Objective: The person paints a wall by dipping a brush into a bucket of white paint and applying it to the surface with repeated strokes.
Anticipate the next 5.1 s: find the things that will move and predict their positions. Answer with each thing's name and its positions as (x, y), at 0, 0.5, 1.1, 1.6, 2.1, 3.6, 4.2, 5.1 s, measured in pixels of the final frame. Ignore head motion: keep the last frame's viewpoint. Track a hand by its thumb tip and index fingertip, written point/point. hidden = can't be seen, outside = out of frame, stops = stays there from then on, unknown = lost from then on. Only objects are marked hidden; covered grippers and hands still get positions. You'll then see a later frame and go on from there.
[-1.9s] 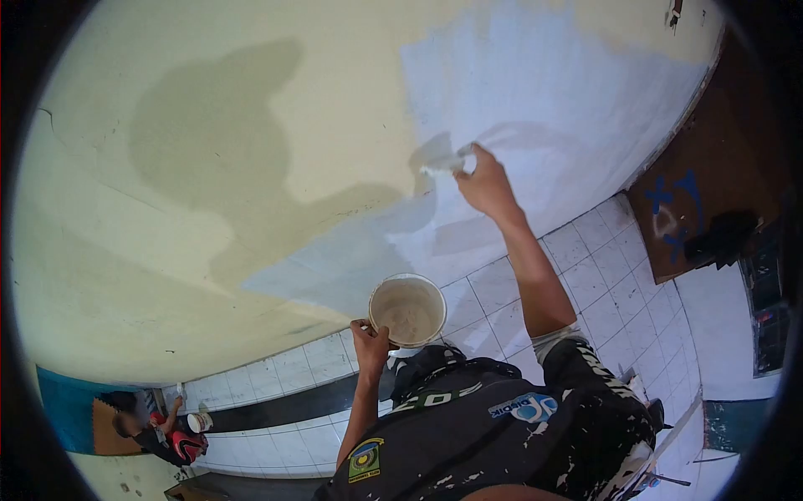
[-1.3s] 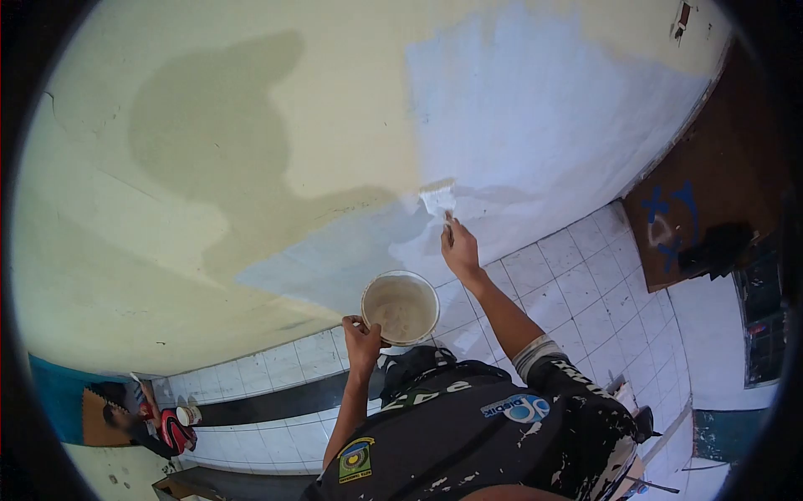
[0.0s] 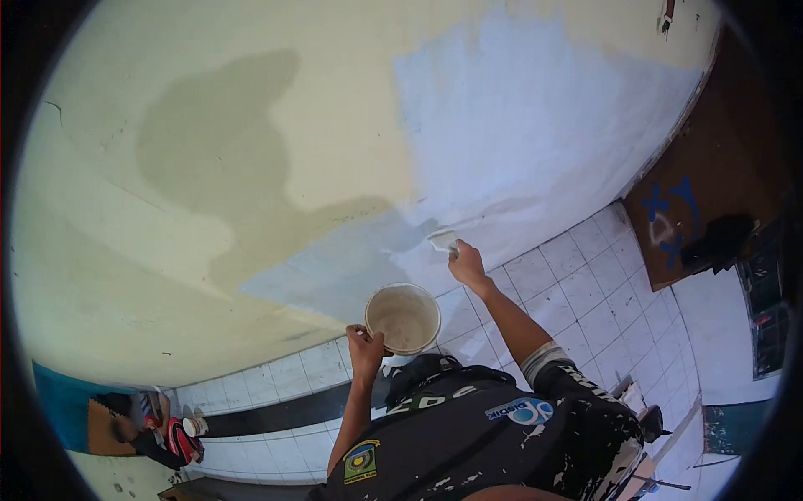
small white paint bucket: (403, 319) (403, 318) (398, 327) (441, 324) (457, 327) (374, 311) (351, 315) (340, 316)
wide paintbrush: (448, 244) (429, 56) (456, 280) (458, 333) hidden (391, 192) (431, 203) (404, 131)
left hand: (379, 334)/(365, 327) (377, 331)/(364, 324) (371, 335)/(359, 326) (416, 325)/(405, 313) (441, 326)/(431, 310) (345, 322)/(334, 313) (325, 334)/(315, 327) (315, 335)/(307, 330)
right hand: (450, 252)/(452, 244) (433, 96)/(440, 70) (463, 296)/(461, 284) (472, 346)/(468, 332) (459, 336)/(458, 333) (415, 221)/(412, 208) (437, 229)/(434, 207) (410, 167)/(412, 139)

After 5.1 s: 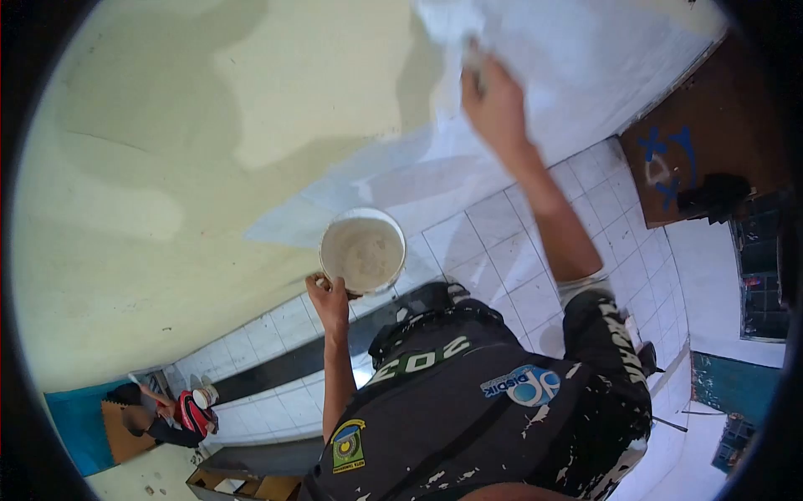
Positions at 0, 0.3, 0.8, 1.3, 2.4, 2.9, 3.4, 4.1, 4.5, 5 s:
wide paintbrush: (460, 34) (451, 161) outside (448, 144) (432, 186) outside (419, 157) (443, 101) (442, 133) (373, 15)
right hand: (466, 74)/(470, 43) (458, 176)/(458, 156) outside (457, 165)/(455, 149) (439, 195)/(437, 182) (418, 15)/outside (428, 180)/(426, 161) (446, 133)/(450, 108) (447, 147)/(447, 144) (387, 58)/(386, 19)

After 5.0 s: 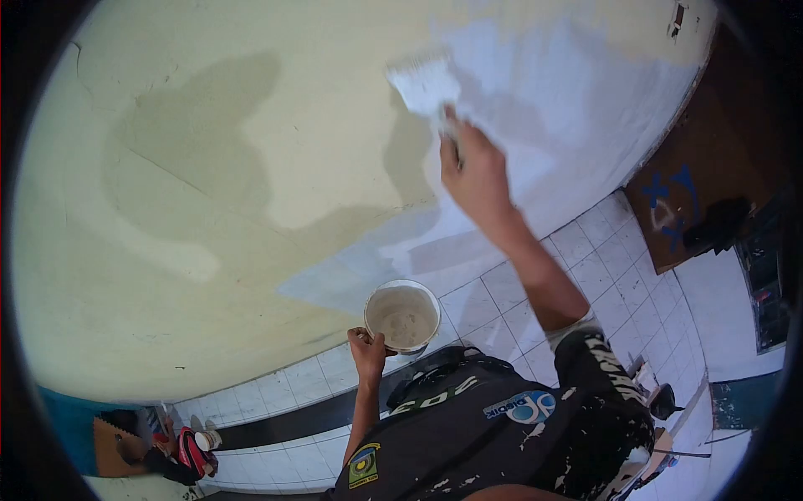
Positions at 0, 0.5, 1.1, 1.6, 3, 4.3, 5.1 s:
small white paint bucket: (403, 317) (402, 316) (406, 314) (406, 316) (420, 326) (454, 324) (428, 313)
wide paintbrush: (435, 101) (457, 228) (435, 107) (466, 236) (475, 299) (484, 293) (426, 116)
left hand: (380, 334)/(367, 330) (379, 332)/(365, 327) (381, 330)/(369, 325) (379, 331)/(367, 325) (400, 340)/(390, 335) (440, 337)/(429, 332) (407, 335)/(392, 331)
right hand: (446, 141)/(447, 107) (463, 241)/(464, 236) (441, 150)/(443, 113) (472, 250)/(474, 242) (476, 301)/(476, 304) (488, 303)/(484, 304) (440, 162)/(433, 122)

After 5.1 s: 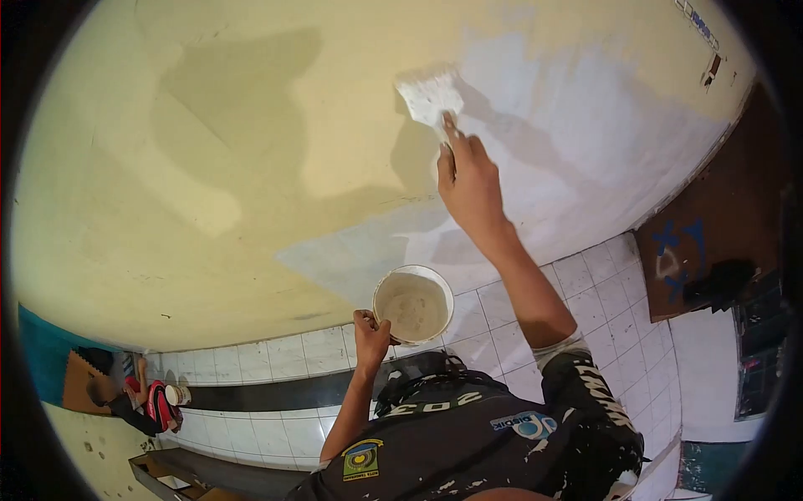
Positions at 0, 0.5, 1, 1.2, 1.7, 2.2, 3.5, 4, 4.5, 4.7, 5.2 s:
small white paint bucket: (413, 304) (358, 327) (334, 341) (330, 342) (342, 342) (357, 325) (400, 310) (385, 318) (385, 312) (385, 313) (373, 312)
wide paintbrush: (440, 113) (400, 295) (351, 343) (350, 349) (356, 353) (394, 337) (437, 168) (420, 237) (411, 74) (407, 82) (435, 237)
left hand: (388, 321)/(376, 315) (331, 338)/(321, 328) (319, 346)/(309, 333) (318, 348)/(308, 335) (324, 347)/(313, 335) (333, 336)/(323, 327) (371, 322)/(360, 314) (360, 331)/(347, 325) (360, 326)/(348, 322) (359, 325)/(348, 320) (351, 326)/(339, 320)
right hand: (446, 157)/(445, 119) (408, 313)/(409, 301) (361, 348)/(360, 343) (351, 350)/(353, 347) (366, 355)/(368, 350) (415, 343)/(406, 348) (443, 203)/(442, 173) (427, 258)/(425, 233) (421, 108)/(421, 86) (416, 125)/(420, 88) (437, 255)/(440, 244)

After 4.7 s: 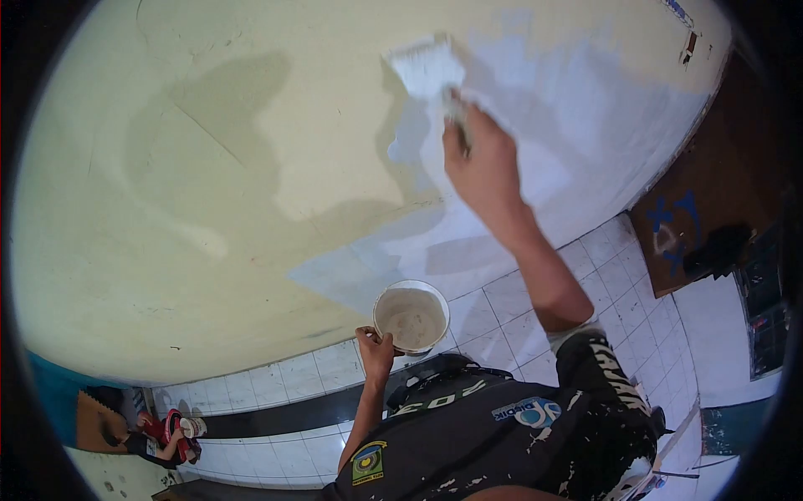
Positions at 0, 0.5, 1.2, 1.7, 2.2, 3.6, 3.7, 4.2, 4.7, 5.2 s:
small white paint bucket: (412, 318) (400, 318) (411, 316) (414, 316) (419, 313) (388, 324) (385, 326) (375, 333) (371, 336) (369, 346)
wide paintbrush: (439, 85) (452, 237) (457, 164) (469, 195) (456, 125) (424, 223) (427, 254) (415, 148) (422, 221) (418, 202)
left hand: (388, 333)/(375, 329) (379, 335)/(366, 331) (388, 333)/(375, 329) (392, 332)/(379, 327) (396, 330)/(382, 324) (365, 339)/(354, 333) (362, 342)/(351, 336) (349, 346)/(338, 338) (346, 349)/(336, 342) (344, 357)/(334, 350)
right hand: (451, 126)/(452, 91) (457, 254)/(458, 243) (459, 199)/(464, 169) (475, 209)/(476, 200) (460, 164)/(464, 132) (429, 249)/(428, 226) (434, 268)/(434, 254) (423, 176)/(432, 150) (426, 245)/(426, 225) (423, 215)/(427, 202)

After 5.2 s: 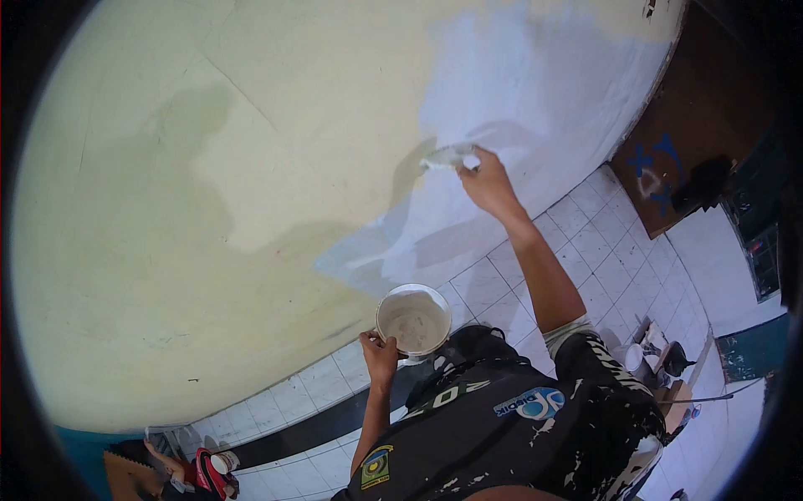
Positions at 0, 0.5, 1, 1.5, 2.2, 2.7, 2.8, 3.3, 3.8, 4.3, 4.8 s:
small white paint bucket: (414, 321) (418, 319) (412, 323) (414, 325) (435, 306) (467, 288) (474, 287) (499, 276) (511, 270) (522, 265) (521, 265)
wide paintbrush: (453, 157) (442, 117) (451, 189) (451, 53) (485, 245) (507, 283) (508, 281) (507, 283) (497, 294) (502, 287) (507, 279)
left hand: (391, 338)/(378, 333) (394, 338)/(381, 332) (390, 341)/(377, 338) (392, 343)/(379, 338) (409, 321)/(395, 316) (445, 301)/(429, 295) (452, 298)/(437, 291) (477, 284)/(466, 273) (494, 274)/(484, 260) (504, 268)/(496, 253) (503, 266)/(494, 252)
right hand: (461, 168)/(460, 156) (448, 149)/(451, 123) (455, 199)/(458, 191) (459, 83)/(459, 63) (496, 255)/(493, 251) (529, 289)/(521, 284) (529, 286)/(519, 281) (523, 289)/(515, 282) (510, 296)/(507, 293) (509, 290)/(508, 289) (517, 288)/(515, 286)

